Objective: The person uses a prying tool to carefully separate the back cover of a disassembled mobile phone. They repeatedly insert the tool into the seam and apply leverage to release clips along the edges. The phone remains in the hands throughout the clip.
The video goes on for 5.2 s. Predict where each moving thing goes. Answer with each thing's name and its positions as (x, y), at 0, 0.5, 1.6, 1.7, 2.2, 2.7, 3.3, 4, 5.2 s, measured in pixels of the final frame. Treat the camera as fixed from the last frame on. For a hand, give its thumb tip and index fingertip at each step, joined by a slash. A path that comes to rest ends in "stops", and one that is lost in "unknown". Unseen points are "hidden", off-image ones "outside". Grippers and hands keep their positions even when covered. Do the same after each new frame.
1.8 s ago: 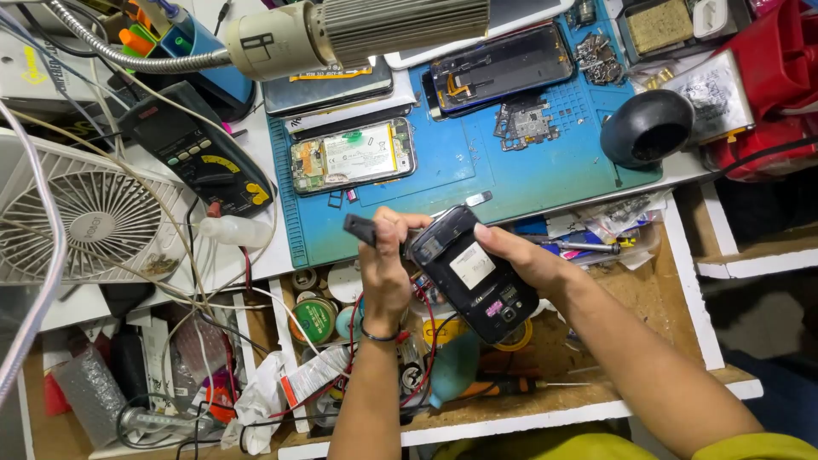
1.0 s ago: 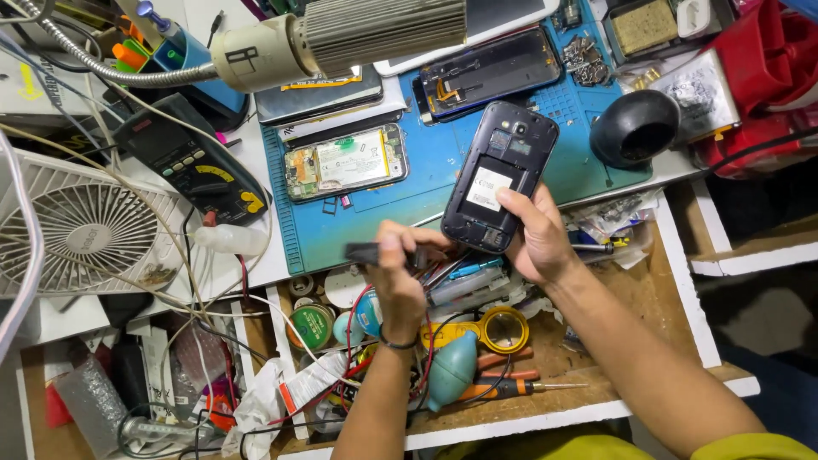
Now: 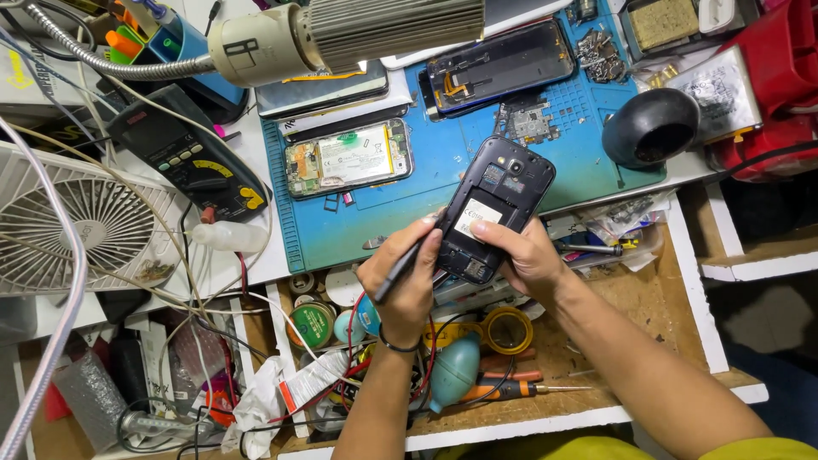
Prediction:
black smartphone with white label: (492, 211) (495, 214) (493, 220) (492, 222) (486, 226) (482, 225) (476, 228) (478, 228) (474, 243)
black-handled flat prying tool: (406, 261) (392, 251) (410, 268) (397, 261) (389, 248) (390, 245) (389, 244) (385, 270) (388, 247)
left hand: (439, 233)/(431, 222) (424, 225)/(421, 217) (443, 236)/(442, 227) (428, 231)/(425, 223) (416, 225)/(417, 217) (415, 223)/(415, 216) (414, 224)/(414, 215) (414, 242)/(409, 232) (410, 226)/(412, 216)
right hand: (473, 229)/(469, 196) (471, 225)/(467, 193) (460, 228)/(458, 203) (461, 232)/(461, 204) (463, 237)/(455, 207) (467, 237)/(453, 200) (465, 239)/(447, 197) (461, 240)/(448, 203) (459, 254)/(442, 228)

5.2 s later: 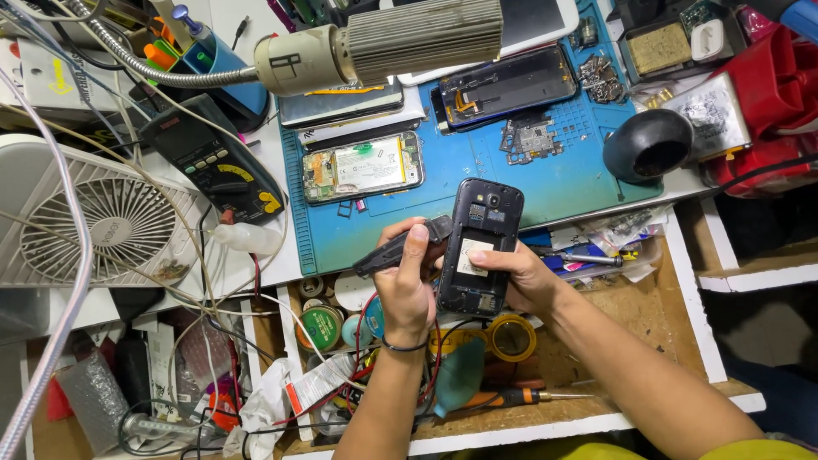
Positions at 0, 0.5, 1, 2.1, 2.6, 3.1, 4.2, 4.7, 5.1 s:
black smartphone with white label: (481, 248) (477, 247) (473, 251) (478, 257) (486, 294) (499, 214) (492, 228) (493, 237) (496, 235)
black-handled flat prying tool: (399, 249) (394, 246) (402, 256) (381, 245) (398, 233) (383, 254) (357, 223) (411, 260) (404, 263)
left hand: (420, 230)/(422, 221) (407, 224)/(417, 216) (428, 234)/(419, 217) (389, 227)/(397, 218) (456, 245)/(421, 261) (442, 231)/(414, 267) (373, 221)/(363, 207) (446, 244)/(428, 227) (436, 245)/(427, 232)
right hand: (466, 258)/(450, 233) (466, 256)/(449, 228) (454, 264)/(442, 238) (459, 270)/(444, 251) (474, 276)/(455, 285) (525, 218)/(482, 189) (494, 221)/(490, 185) (500, 222)/(475, 199) (503, 217)/(482, 193)

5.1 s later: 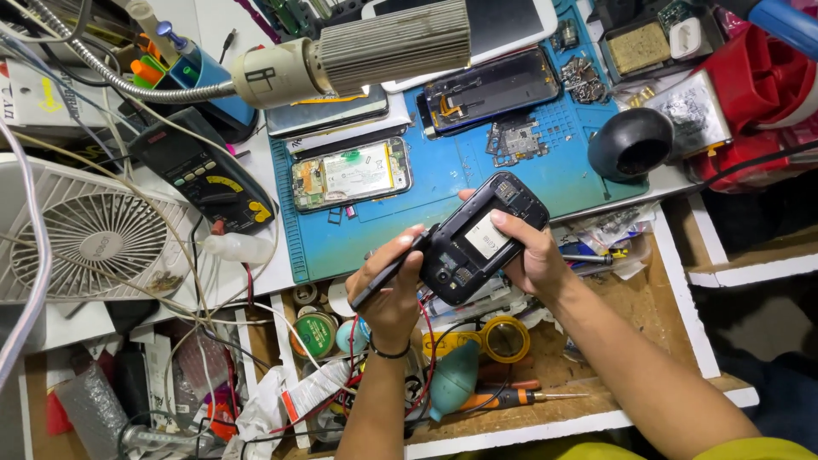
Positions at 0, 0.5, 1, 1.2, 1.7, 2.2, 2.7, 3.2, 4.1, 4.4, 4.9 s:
black smartphone with white label: (483, 239) (486, 236) (496, 225) (494, 226) (488, 232) (487, 236) (490, 233) (489, 237) (480, 247) (487, 240) (511, 213)
black-handled flat prying tool: (390, 271) (401, 269) (433, 271) (417, 263) (396, 245) (412, 276) (444, 284) (430, 282) (400, 268) (373, 303) (384, 261)
left hand: (421, 252)/(412, 239) (432, 248)/(427, 239) (456, 242)/(460, 236) (440, 237)/(445, 228) (420, 231)/(421, 220) (440, 244)/(437, 233) (459, 249)/(465, 239) (451, 248)/(451, 242) (424, 249)/(423, 236) (385, 273)/(399, 271) (402, 238)/(408, 223)
right hand: (489, 221)/(467, 198) (491, 223)/(479, 192) (488, 210)/(467, 194) (484, 215)/(476, 194) (481, 219)/(473, 203) (480, 218)/(467, 204) (473, 216)/(463, 208) (471, 221)/(465, 210) (465, 230)/(458, 218) (474, 218)/(470, 217) (512, 195)/(500, 192)

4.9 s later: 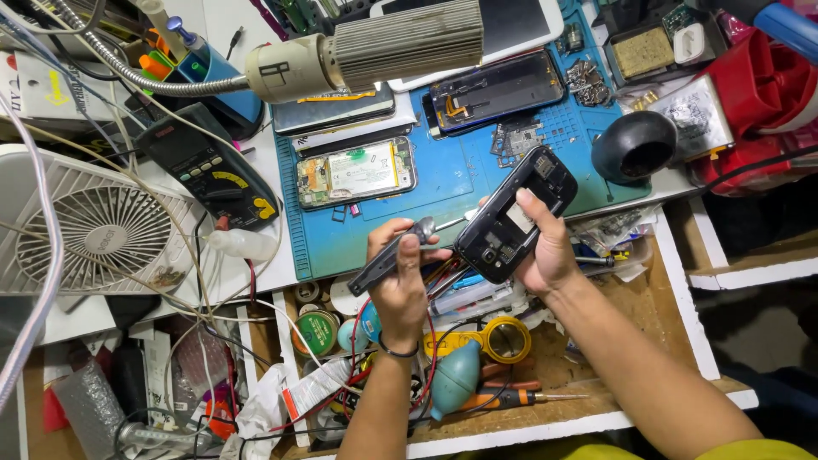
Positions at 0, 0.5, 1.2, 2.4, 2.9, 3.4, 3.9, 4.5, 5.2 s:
black smartphone with white label: (515, 213) (515, 211) (523, 206) (531, 209) (515, 209) (514, 211) (504, 216) (515, 208) (517, 204)
black-handled flat prying tool: (389, 258) (409, 258) (420, 276) (437, 289) (400, 262) (406, 260) (410, 253) (390, 267) (414, 274)
left hand: (407, 235)/(413, 220) (444, 237)/(427, 213) (451, 247)/(443, 227) (462, 251)/(461, 239) (435, 241)/(438, 235) (439, 243)/(442, 242) (438, 240)/(443, 245) (403, 248)/(411, 233) (440, 247)/(435, 228)
right hand: (517, 195)/(505, 193) (489, 230)/(481, 187) (497, 223)/(487, 181) (491, 228)/(483, 186) (492, 216)/(469, 194) (488, 219)/(473, 199) (484, 223)/(468, 210) (499, 210)/(474, 188) (502, 207)/(478, 182)

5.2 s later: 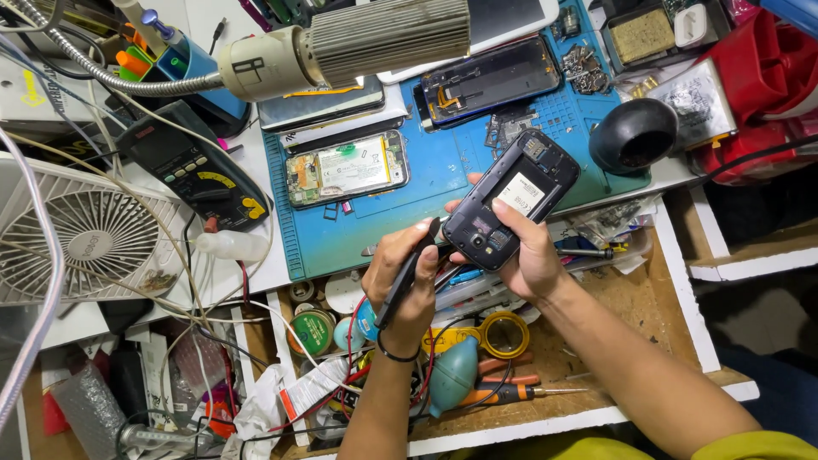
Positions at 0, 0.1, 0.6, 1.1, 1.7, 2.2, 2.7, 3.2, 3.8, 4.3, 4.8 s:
black smartphone with white label: (511, 199) (513, 197) (501, 199) (464, 279) (471, 230) (473, 226) (480, 220) (480, 222) (474, 227) stops
black-handled flat prying tool: (405, 275) (403, 279) (393, 254) (360, 253) (353, 255) (394, 256) (390, 254) (410, 259) (392, 249) stops
left hand: (431, 247)/(426, 227) (426, 250)/(428, 230) (449, 238)/(423, 261) (417, 235)/(390, 265) (378, 232)/(367, 216) (429, 235)/(414, 212) (409, 235)/(404, 210) (434, 232)/(432, 213) (414, 231)/(414, 217) stops
right hand: (495, 202)/(471, 177) (494, 202)/(472, 170) (483, 227)/(455, 233) (463, 260)/(421, 280) (457, 244)/(440, 207) (454, 238)/(446, 212) (463, 227)/(456, 202) (463, 227)/(459, 203) (455, 229)/(454, 204) (451, 228)/(450, 207) (453, 227)/(450, 212)

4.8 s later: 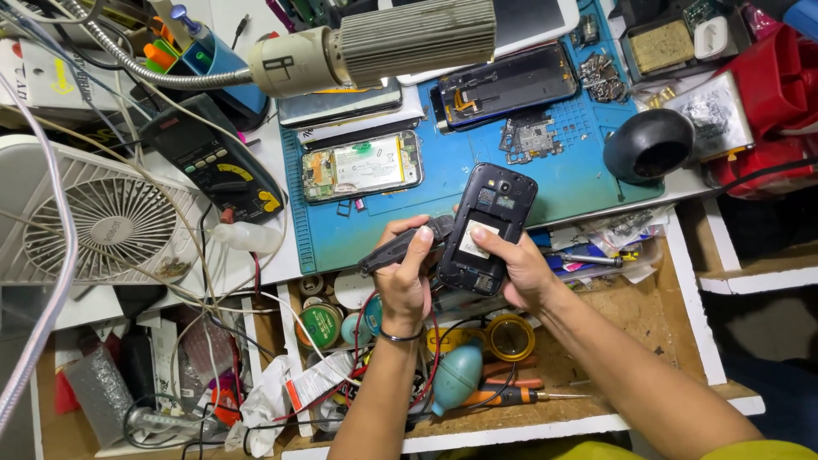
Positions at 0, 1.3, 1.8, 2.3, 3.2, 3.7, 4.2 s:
black smartphone with white label: (487, 230) (513, 215) (508, 223) (513, 210) (522, 214) (513, 216) (505, 218)
black-handled flat prying tool: (401, 247) (435, 275) (417, 264) (406, 267) (423, 273) (413, 252) (416, 243)
left hand: (424, 228)/(423, 216) (460, 241)/(465, 229) (443, 241)/(440, 224) (432, 245)/(428, 228) (452, 247)/(454, 238) (437, 238)/(441, 225) (437, 235)/(443, 223)
right hand: (465, 228)/(462, 213) (491, 213)/(484, 200) (482, 222)/(479, 199) (502, 207)/(487, 180) (502, 222)/(498, 189) (494, 212)/(485, 192) (489, 211)/(481, 201)

